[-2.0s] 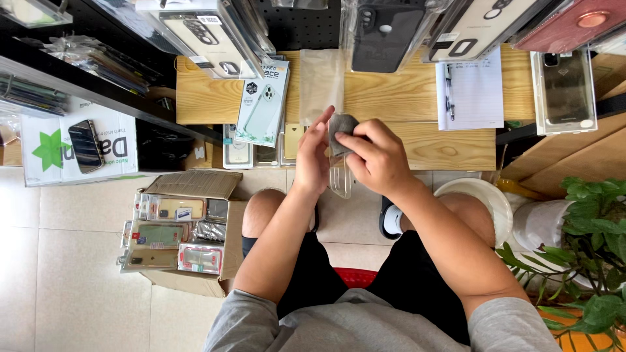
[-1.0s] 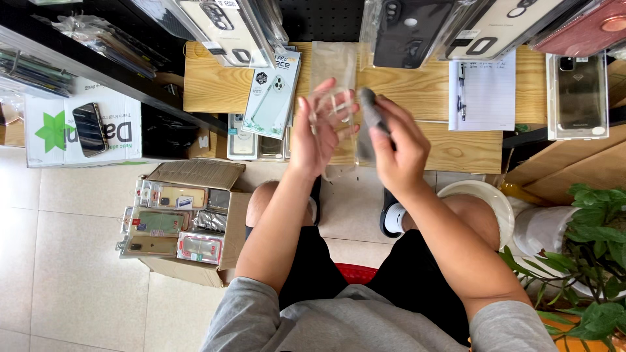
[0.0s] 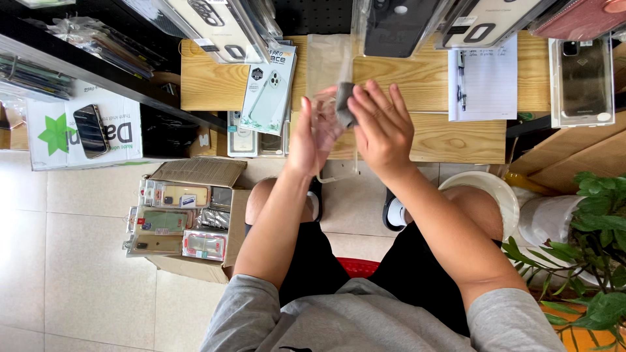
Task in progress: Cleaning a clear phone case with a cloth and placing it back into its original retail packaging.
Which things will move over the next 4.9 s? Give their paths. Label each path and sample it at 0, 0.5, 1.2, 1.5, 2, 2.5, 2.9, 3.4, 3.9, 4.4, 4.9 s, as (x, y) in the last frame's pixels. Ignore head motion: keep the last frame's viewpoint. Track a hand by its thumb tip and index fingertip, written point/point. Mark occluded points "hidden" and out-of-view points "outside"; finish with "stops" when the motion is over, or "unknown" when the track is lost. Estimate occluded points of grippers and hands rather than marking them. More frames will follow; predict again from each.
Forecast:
clear phone case: (335, 137) (304, 111) (348, 142) (322, 129) (337, 131) (292, 104) (290, 110) (294, 109) (343, 142) (306, 111) (353, 132)
gray cleaning cloth: (345, 105) (322, 151) (369, 98) (342, 128) (354, 118) (329, 162) (337, 151) (335, 155) (347, 117) (331, 163) (382, 138)
left hand: (301, 100)/(336, 87) (264, 90)/(298, 68) (325, 111)/(348, 91) (292, 100)/(310, 75) (312, 106)/(329, 81) (252, 90)/(255, 66) (279, 114)/(263, 60) (320, 117)/(281, 74) (334, 109)/(360, 94) (259, 95)/(317, 76) (333, 125)/(365, 94)
right hand: (355, 113)/(346, 103) (321, 169)/(308, 158) (380, 108)/(379, 91) (350, 139)/(346, 124) (357, 129)/(356, 108) (336, 158)/(330, 142) (344, 140)/(339, 135) (346, 137)/(345, 144) (351, 128)/(349, 112) (333, 178)/(318, 171) (367, 120)/(370, 107)

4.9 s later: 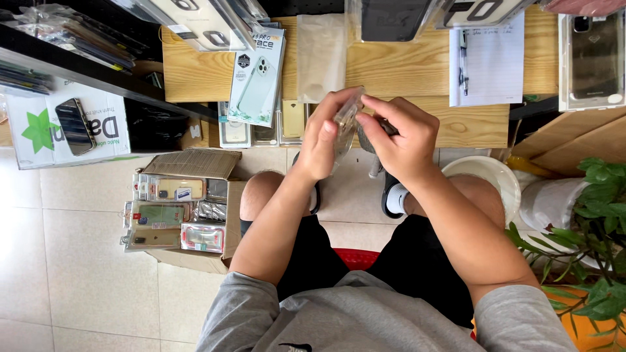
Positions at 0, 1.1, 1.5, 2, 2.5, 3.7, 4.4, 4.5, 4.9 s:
clear phone case: (345, 127) (355, 130) (344, 135) (331, 138) (349, 145) (354, 138) stops
gray cleaning cloth: (377, 132) (380, 137) (374, 140) (408, 129) (403, 143) (387, 147) (389, 149) (386, 151) hidden
left hand: (323, 121)/(358, 85) (334, 123)/(370, 98) (314, 113)/(361, 96) (280, 105)/(356, 97) (312, 117)/(376, 111) (330, 143)/(372, 105) (335, 137)/(375, 103) (334, 136)/(375, 105) (329, 132)/(373, 105)
right hand: (361, 112)/(363, 99) (372, 116)/(374, 121) (372, 118)/(373, 121) (411, 93)/(413, 98) (381, 117)/(382, 110) (375, 130)/(376, 126) (365, 124)/(367, 124) (365, 125)/(365, 126) (359, 125)/(355, 130)

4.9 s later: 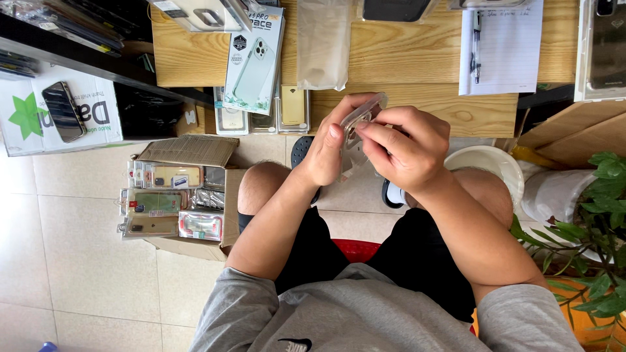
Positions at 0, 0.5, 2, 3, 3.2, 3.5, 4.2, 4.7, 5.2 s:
clear phone case: (357, 133) (357, 134) (354, 132) (353, 142) (353, 143) (352, 143) (355, 147) (334, 133) (343, 138)
gray cleaning cloth: hidden hidden hidden hidden (371, 154) (378, 137) (394, 94) (353, 105) (383, 109)
left hand: (331, 125)/(379, 96) (332, 122)/(381, 97) (326, 106)/(371, 91) (308, 104)/(379, 100) (307, 106)/(382, 102) (308, 105)/(378, 101) (327, 101)/(372, 96) (292, 96)/(357, 79) (295, 99)/(370, 89)
right hand: (364, 117)/(359, 124) (365, 117)/(356, 118) (358, 123)/(354, 127) (349, 137)/(348, 135) (352, 135)/(351, 129) (351, 137)/(348, 133) (356, 115)/(363, 110) (341, 136)/(329, 135) (389, 113)/(385, 110)

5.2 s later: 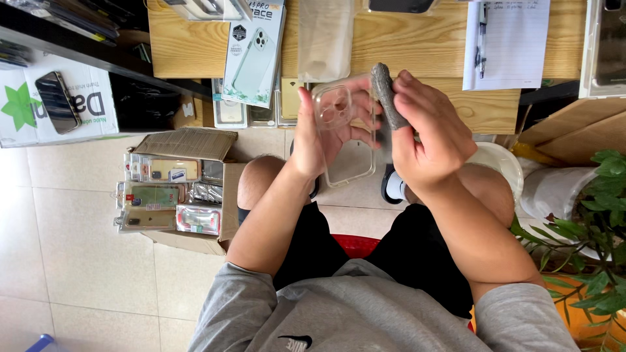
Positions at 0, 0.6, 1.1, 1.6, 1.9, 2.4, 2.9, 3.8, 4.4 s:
clear phone case: (345, 132) (350, 142) (338, 118) (331, 109) (346, 110) (363, 120) (366, 119) (346, 126) (327, 118)
gray cleaning cloth: (387, 103) (376, 102) (355, 113) (349, 119) (397, 82) (375, 92) (382, 97) (364, 94) (349, 115)
left hand: (296, 92)/(373, 82) (320, 98)/(367, 86) (299, 87)/(352, 68) (287, 74)/(348, 60) (322, 92)/(353, 61) (364, 140)/(372, 102) (350, 156)/(372, 103) (323, 119)/(342, 74) (273, 94)/(306, 58)
right hand: (394, 107)/(390, 104) (354, 121)/(338, 114) (354, 127)/(340, 125) (344, 130)/(336, 125) (403, 86)/(406, 70) (383, 116)/(369, 98) (390, 104)/(377, 83) (375, 99)/(366, 81) (362, 111)/(358, 121)

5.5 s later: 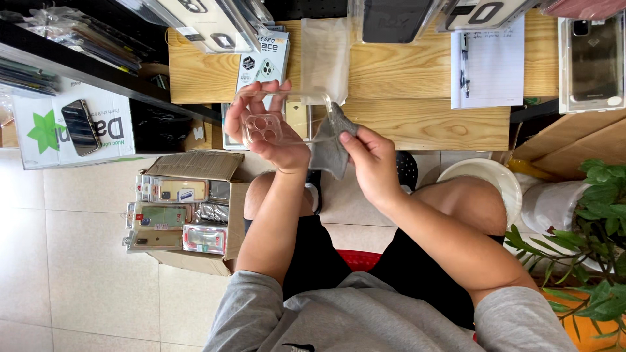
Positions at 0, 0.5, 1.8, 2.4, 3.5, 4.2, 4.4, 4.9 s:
clear phone case: (287, 117) (304, 124) (345, 121) (368, 132) (287, 110) (341, 137) (327, 129) (291, 106)
gray cleaning cloth: (332, 142) (338, 134) (358, 113) (376, 107) (313, 163) (356, 105) (337, 125) (321, 165)
left hand: (248, 149)/(240, 102) (270, 153)/(264, 105) (342, 120)/(337, 76) (378, 149)/(349, 79) (245, 81)/(279, 58) (320, 102)/(347, 85) (289, 94)/(326, 71) (240, 82)/(268, 57)
right hand: (337, 133)/(337, 147) (349, 117)/(346, 130) (360, 121)/(359, 109) (371, 107)/(369, 99) (312, 192)/(290, 171) (337, 129)/(335, 100) (316, 159)/(306, 133) (326, 178)/(314, 159)

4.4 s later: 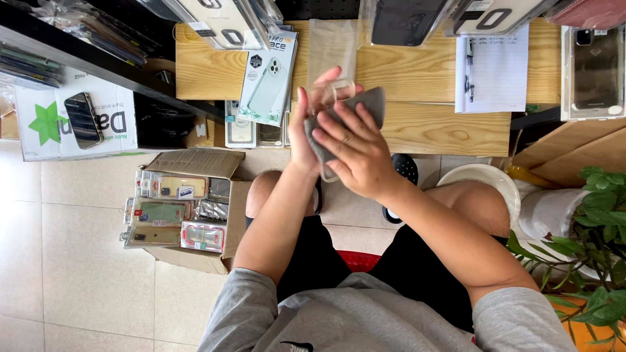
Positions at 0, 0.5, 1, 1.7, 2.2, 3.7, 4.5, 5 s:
clear phone case: (335, 127) (299, 102) (357, 134) (297, 106) (353, 142) (304, 104) (282, 99) (304, 102)
gray cleaning cloth: (344, 123) (328, 162) (375, 112) (338, 149) (357, 109) (327, 170) (328, 138) (342, 145)
left hand: (298, 91)/(335, 70) (251, 77)/(279, 53) (334, 110)/(361, 85) (250, 85)/(285, 56) (325, 106)/(353, 100) (258, 78)/(289, 58) (227, 85)/(254, 55) (246, 83)/(275, 49)
right hand: (322, 156)/(313, 130) (332, 176)/(321, 156) (378, 93)/(380, 78) (338, 134)/(340, 127) (361, 101)/(359, 93) (337, 169)/(326, 167) (341, 152)/(322, 144) (357, 125)/(350, 125)

